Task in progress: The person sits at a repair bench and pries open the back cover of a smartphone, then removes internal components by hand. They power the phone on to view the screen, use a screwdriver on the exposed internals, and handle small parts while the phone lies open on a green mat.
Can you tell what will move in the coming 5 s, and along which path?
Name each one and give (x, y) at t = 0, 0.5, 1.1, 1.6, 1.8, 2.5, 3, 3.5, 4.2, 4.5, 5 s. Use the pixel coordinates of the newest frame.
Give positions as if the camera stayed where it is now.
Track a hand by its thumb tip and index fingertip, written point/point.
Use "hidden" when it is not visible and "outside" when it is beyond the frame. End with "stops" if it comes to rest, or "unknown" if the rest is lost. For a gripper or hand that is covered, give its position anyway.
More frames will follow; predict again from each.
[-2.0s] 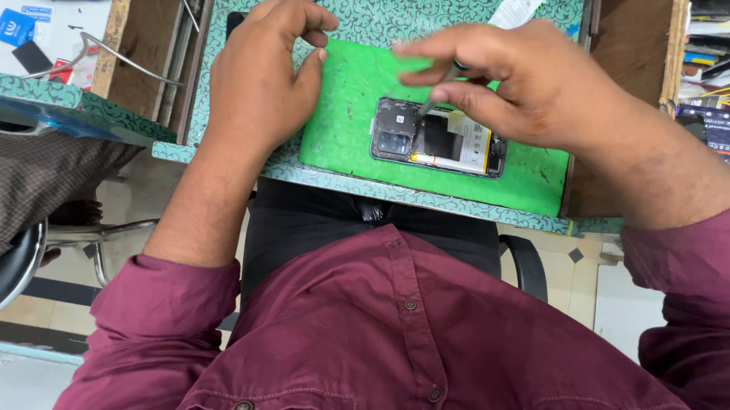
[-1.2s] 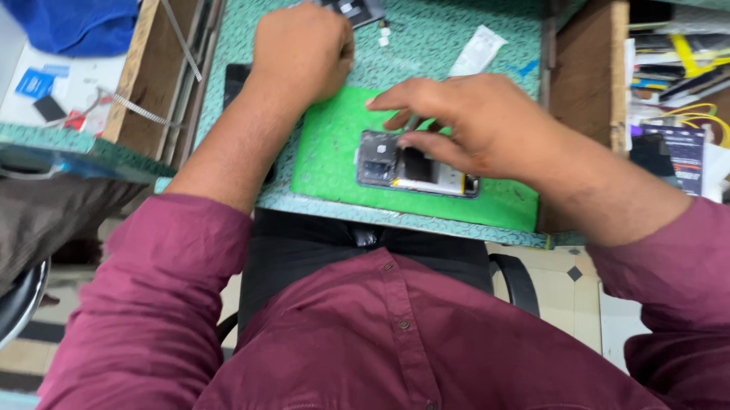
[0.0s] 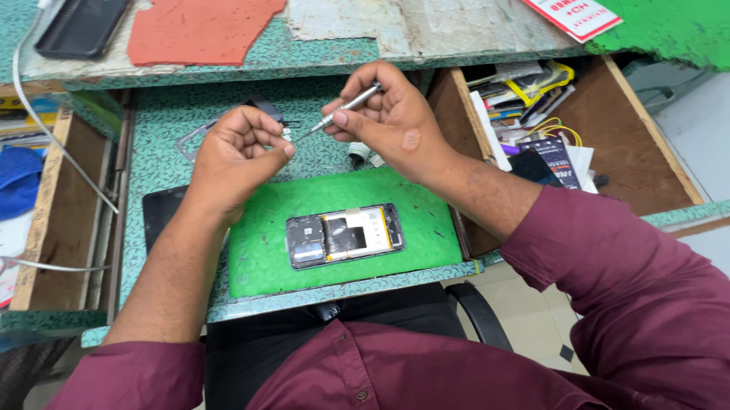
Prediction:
silver precision screwdriver: (340, 112) (338, 117) (342, 117) (334, 143) (330, 155) (319, 189) (319, 193) (320, 196) (326, 201) stops
left hand: (289, 150)/(275, 131) (294, 153)/(281, 124) (292, 150)/(274, 130) (303, 188)/(282, 180) (293, 194)/(289, 182) (294, 206)/(295, 201) (298, 199)/(303, 196) (255, 150)/(258, 112) (270, 184)/(266, 177) (271, 180)/(267, 172) (278, 174)/(275, 168)
right hand: (342, 116)/(351, 95) (339, 120)/(346, 101) (339, 117)/(352, 104) (324, 154)/(328, 130) (328, 170)/(315, 137) (315, 208)/(293, 176) (309, 213)/(280, 186) (318, 204)/(298, 188) (313, 216)/(297, 193) (318, 223)/(291, 193) (320, 222)/(294, 194)

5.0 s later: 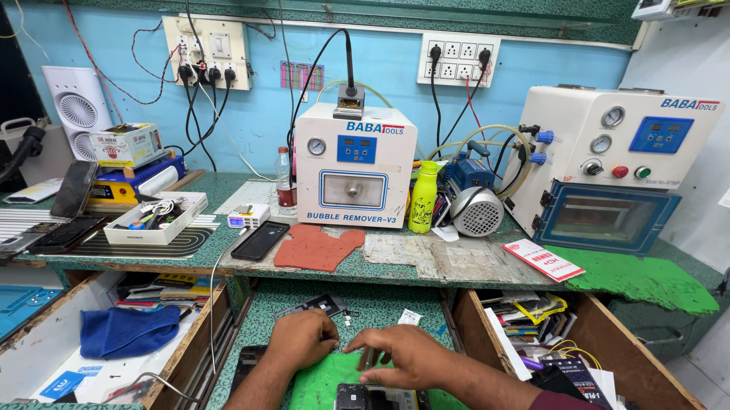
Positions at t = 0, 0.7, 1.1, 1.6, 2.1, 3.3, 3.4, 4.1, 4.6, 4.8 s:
silver precision screwdriver: (368, 363) (369, 365) (375, 321) (388, 303) (388, 304) (357, 345) (355, 346) (347, 355) (338, 348) (343, 341)
left hand: (334, 346)/(332, 341) (338, 333)/(333, 327) (350, 330)/(342, 326) (352, 323)/(350, 298) (354, 326)/(351, 295) (326, 383)/(327, 361) (324, 389)/(321, 366) (335, 393)/(322, 371) (335, 388)/(319, 367) (339, 384)/(321, 370)
right hand: (363, 378)/(350, 351) (368, 376)/(348, 345) (382, 322)/(377, 302) (392, 302)/(391, 296) (391, 305)/(390, 300) (356, 352)/(345, 321) (354, 353)/(343, 319) (345, 366)/(340, 343) (337, 358)/(324, 340) (338, 351)/(324, 329)

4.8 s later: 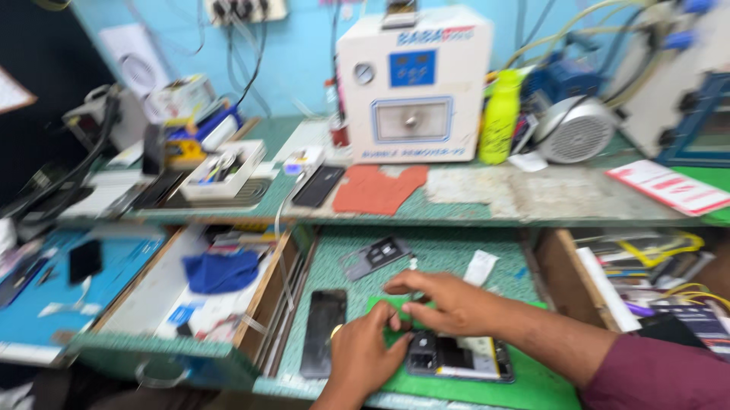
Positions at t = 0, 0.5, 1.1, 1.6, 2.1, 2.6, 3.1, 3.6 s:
silver precision screwdriver: (412, 301) (419, 310) (417, 309) (414, 311) (411, 314) (476, 259) (479, 266) (476, 267)
left hand: (411, 337)/(392, 324) (405, 333)/(390, 322) (409, 338)/(402, 317) (406, 344)/(402, 322) (409, 345)/(398, 333) (415, 347)/(407, 339) (425, 342)/(422, 336) (395, 289)/(394, 284)
right hand: (407, 310)/(391, 289) (402, 314)/(398, 293) (409, 317)/(388, 287) (407, 326)/(391, 291) (415, 323)/(392, 288) (473, 271)/(464, 239) (476, 279)/(470, 246) (471, 275)/(469, 245)

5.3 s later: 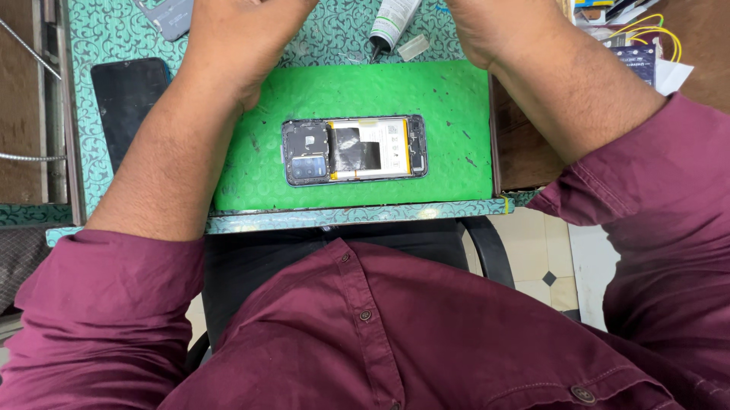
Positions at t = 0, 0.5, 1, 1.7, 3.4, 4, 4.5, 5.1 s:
silver precision screwdriver: hidden hidden hidden (430, 125) (414, 131) (442, 128) (444, 85) (460, 71)
left hand: outside outside/(312, 5) (384, 116)/(385, 102) (377, 158)/(394, 145) (213, 42)/(211, 34) (236, 42)/(225, 31) (347, 81)/(348, 31) (384, 87)/outside

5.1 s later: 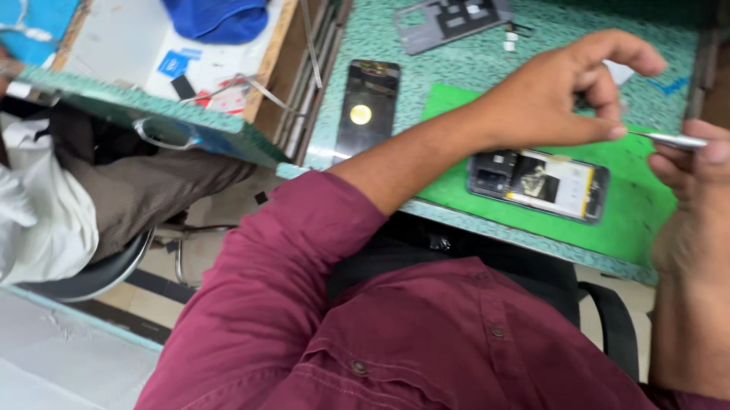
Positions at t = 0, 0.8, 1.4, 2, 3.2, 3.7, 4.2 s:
silver precision screwdriver: (678, 141) (679, 133) (681, 177) (650, 191) (636, 196) (664, 190) (657, 189)
left hand: (625, 134)/(669, 58) (617, 138)/(653, 62) (540, 176)/(662, 95) (522, 187)/(648, 114) (586, 112)/(632, 51) (318, 49)/(290, 35) (215, 105)/(208, 136)
right hand: (717, 153)/(695, 137) (695, 165)/(654, 162) (656, 180)/(719, 141) (631, 187)/(679, 152) (635, 204)/(655, 154) (646, 198)/(658, 154) (635, 197)/(656, 156)

